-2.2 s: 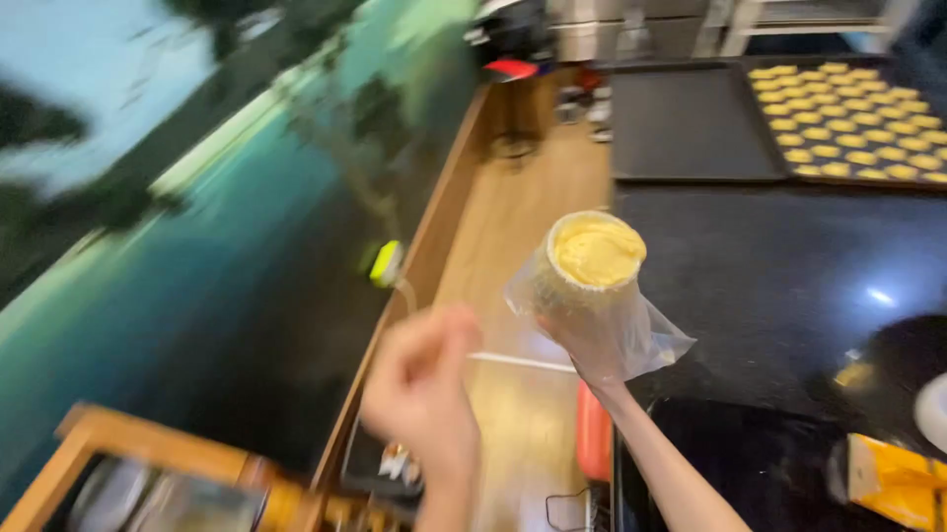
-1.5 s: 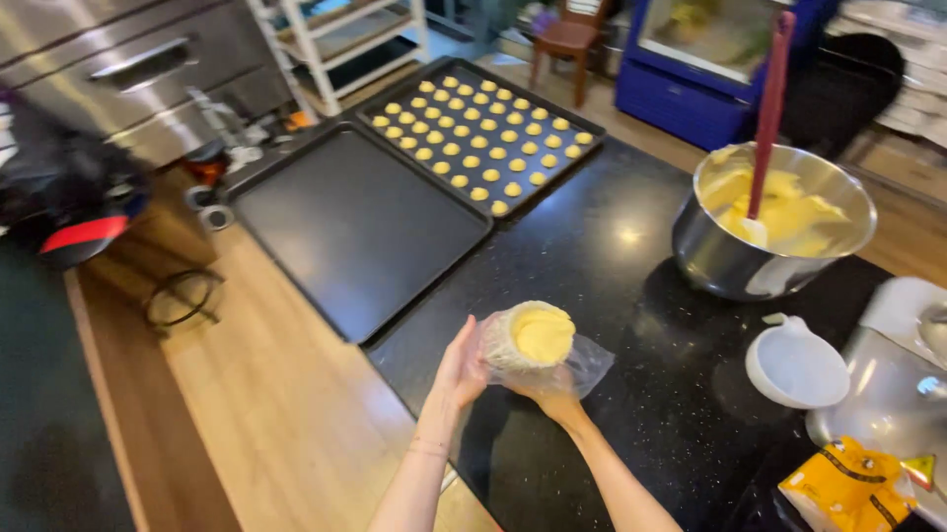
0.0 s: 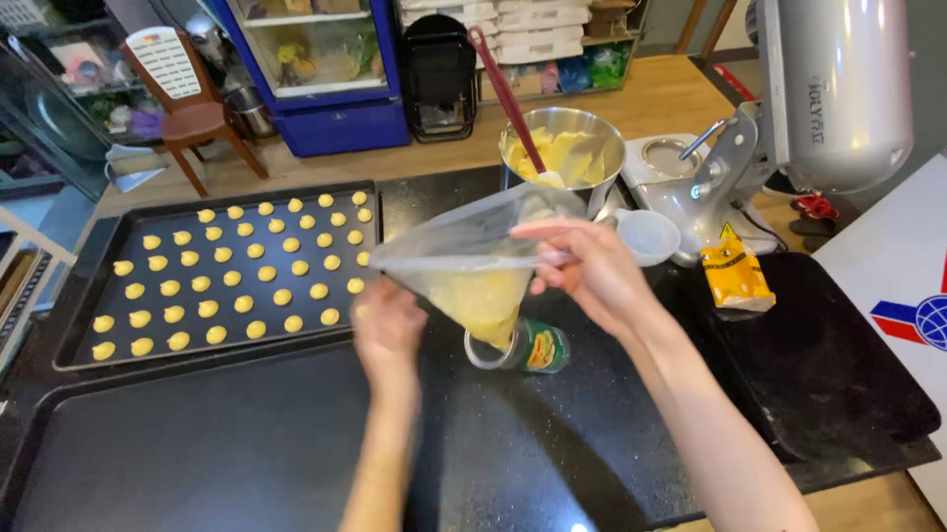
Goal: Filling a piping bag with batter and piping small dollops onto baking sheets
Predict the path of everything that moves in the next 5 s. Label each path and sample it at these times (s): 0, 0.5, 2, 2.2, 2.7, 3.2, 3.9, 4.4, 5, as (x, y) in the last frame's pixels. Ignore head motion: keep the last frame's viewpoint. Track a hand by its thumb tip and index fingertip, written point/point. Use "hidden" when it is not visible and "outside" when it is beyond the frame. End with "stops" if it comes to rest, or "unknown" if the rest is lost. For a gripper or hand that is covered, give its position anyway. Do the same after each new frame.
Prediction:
clear piping bag of yellow batter: (476, 288) (539, 237) hidden outside outside outside (164, 369) (81, 367) (104, 383)
tall cylindrical canister with green label: (521, 347) (558, 315) hidden hidden hidden hidden hidden hidden hidden
black baking sheet: (200, 451) (200, 451) (200, 451) (200, 451) (200, 451) (200, 451) (280, 448) (262, 445) (262, 445)
left hand: (380, 295)/(384, 279) (570, 341)/(522, 296) unknown
right hand: (554, 243)/(518, 229) (620, 158)/(576, 132) unknown

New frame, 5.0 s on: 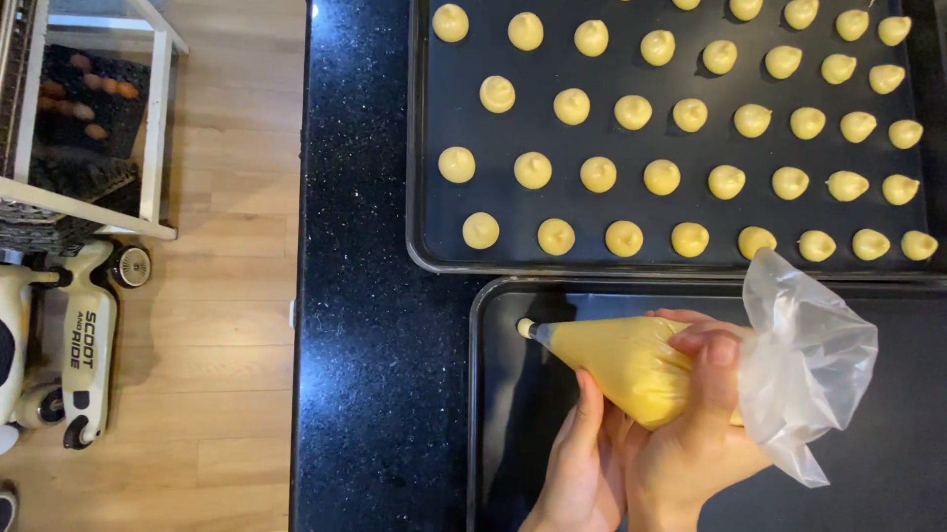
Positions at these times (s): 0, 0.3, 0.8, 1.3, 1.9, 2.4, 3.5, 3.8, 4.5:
clear piping bag of yellow batter: (651, 369) (654, 370) (649, 372) (678, 360) (775, 367) (751, 371) (781, 360) (877, 367) (853, 374)
left hand: (585, 373)/(648, 335) (584, 373)/(650, 336) (581, 377)/(640, 342) (624, 397)/(663, 335) (682, 369)/(719, 332) (663, 369)/(710, 340) (705, 370)/(729, 332) (788, 376)/(800, 325) (769, 368)/(824, 341)
right hand: (715, 341)/(693, 363) (724, 344)/(691, 377) (736, 341)/(693, 380) (785, 337)/(733, 351) (903, 347)/(848, 370) (855, 344)/(798, 383) (909, 332)/(841, 363) outside outside/(910, 392)

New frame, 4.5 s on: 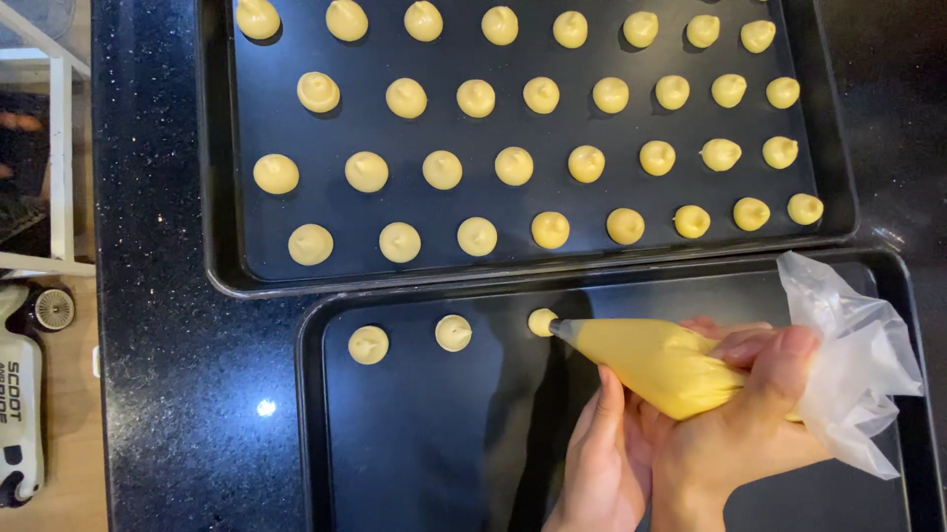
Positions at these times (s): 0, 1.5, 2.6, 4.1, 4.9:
clear piping bag of yellow batter: (684, 368) (777, 352) (801, 343) (888, 332) (924, 340)
left hand: (606, 369)/(672, 330) (700, 351)/(764, 319) (721, 354)/(746, 326) (826, 339)/(839, 305) (834, 335)/(878, 321)
right hand: (798, 341)/(734, 384) (907, 314)/(834, 364) outside/(881, 329) outside outside

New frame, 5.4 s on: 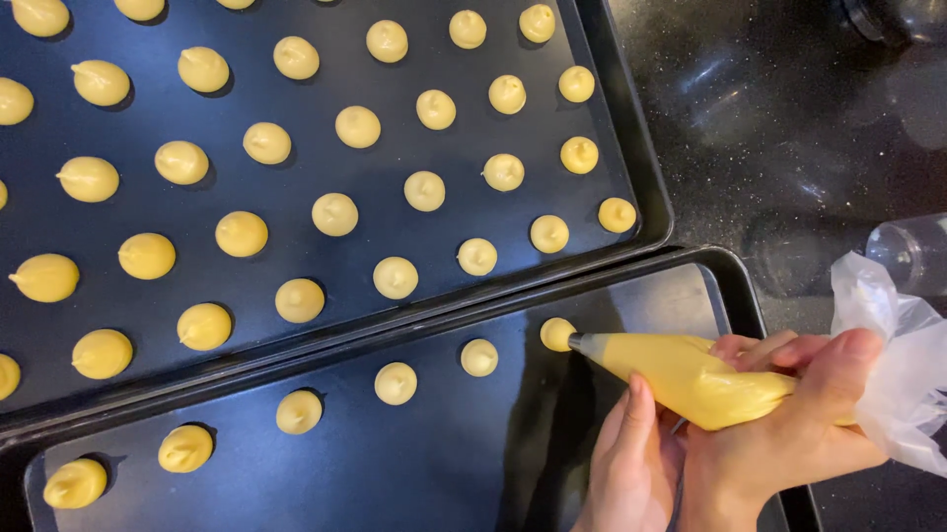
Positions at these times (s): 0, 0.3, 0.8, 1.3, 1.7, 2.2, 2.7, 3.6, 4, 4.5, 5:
clear piping bag of yellow batter: (715, 381) (728, 364) (802, 364) (771, 355) (787, 360) (804, 338) (873, 335) (848, 332) (859, 315) outside outside
left hand: (636, 381)/(692, 348) (642, 372)/(684, 331) (714, 367)/(734, 329) (694, 353)/(747, 334) (711, 356)/(763, 336) (733, 341)/(765, 309) (800, 331)/(835, 306) (770, 328)/(817, 311) (786, 319)/(822, 296) (916, 419)/(904, 338) (284, 528)/(344, 463)
right hand: (862, 336)/(782, 381) (894, 326)/(803, 346) outside/(903, 347) (931, 312)/(857, 345) outside/(882, 353) outside/(894, 319) outside outside/(945, 313) outside outside outside/(337, 528)

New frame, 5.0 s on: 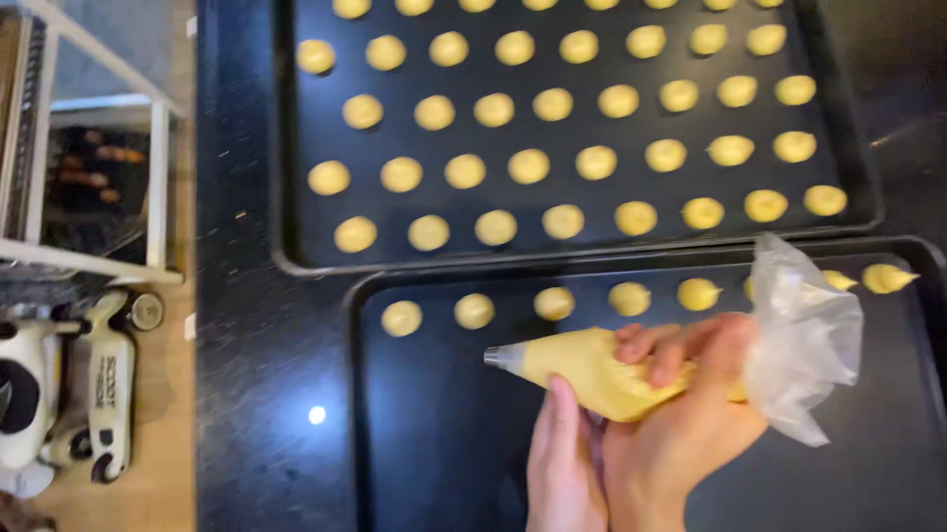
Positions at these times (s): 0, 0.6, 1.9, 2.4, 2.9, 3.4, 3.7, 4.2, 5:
clear piping bag of yellow batter: (621, 372) (496, 413) (581, 411) (589, 409) (583, 409) (613, 394) (689, 394) (687, 393) (703, 386)
left hand: (561, 385)/(593, 355) (458, 411)/(523, 379) (519, 416)/(575, 370) (539, 401)/(612, 377) (532, 408)/(601, 381) (567, 401)/(609, 373) (642, 399)/(671, 362) (634, 393)/(692, 370) (654, 399)/(685, 367)
right hand: (761, 332)/(705, 337) (545, 381)/(529, 394) (701, 413)/(681, 394) (686, 382)/(658, 394) (692, 376)/(659, 384) (744, 367)/(693, 364) (855, 389)/(807, 374) (816, 353)/(766, 372) (863, 354)/(791, 356)

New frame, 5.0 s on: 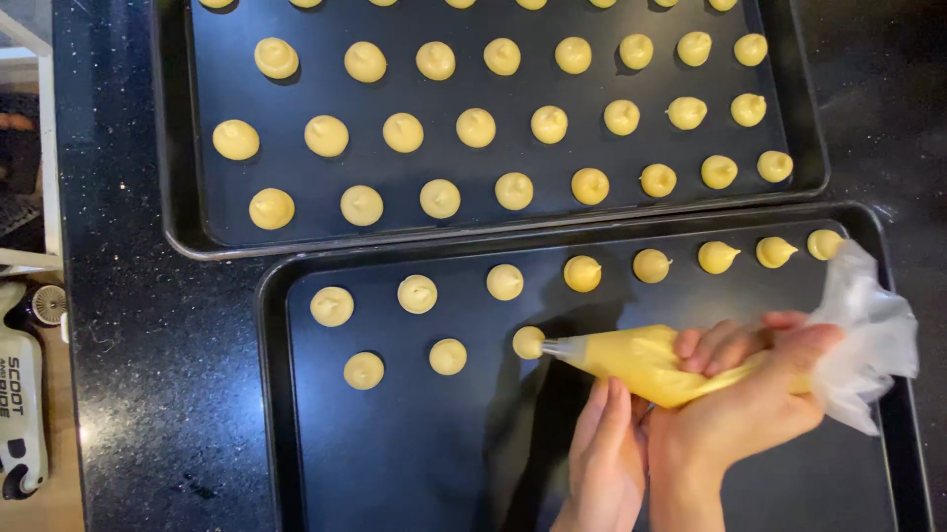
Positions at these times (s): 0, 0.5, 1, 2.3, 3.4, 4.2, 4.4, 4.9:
clear piping bag of yellow batter: (669, 366) (729, 359) (738, 363) (807, 347) (832, 331) (747, 350) (713, 339) (730, 317)
left hand: (618, 382)/(648, 346) (672, 361)/(721, 337) (673, 365)/(726, 345) (735, 348)/(778, 361) (782, 350)/(796, 314) (675, 362)/(716, 335) (664, 359)/(700, 323) (660, 362)/(704, 321)
right hand: (836, 330)/(759, 332) (910, 330)/(838, 332) (914, 321)/(837, 336) outside/(939, 316) outside/(941, 277) outside/(870, 292) (870, 294)/(819, 285) (892, 245)/(827, 226)

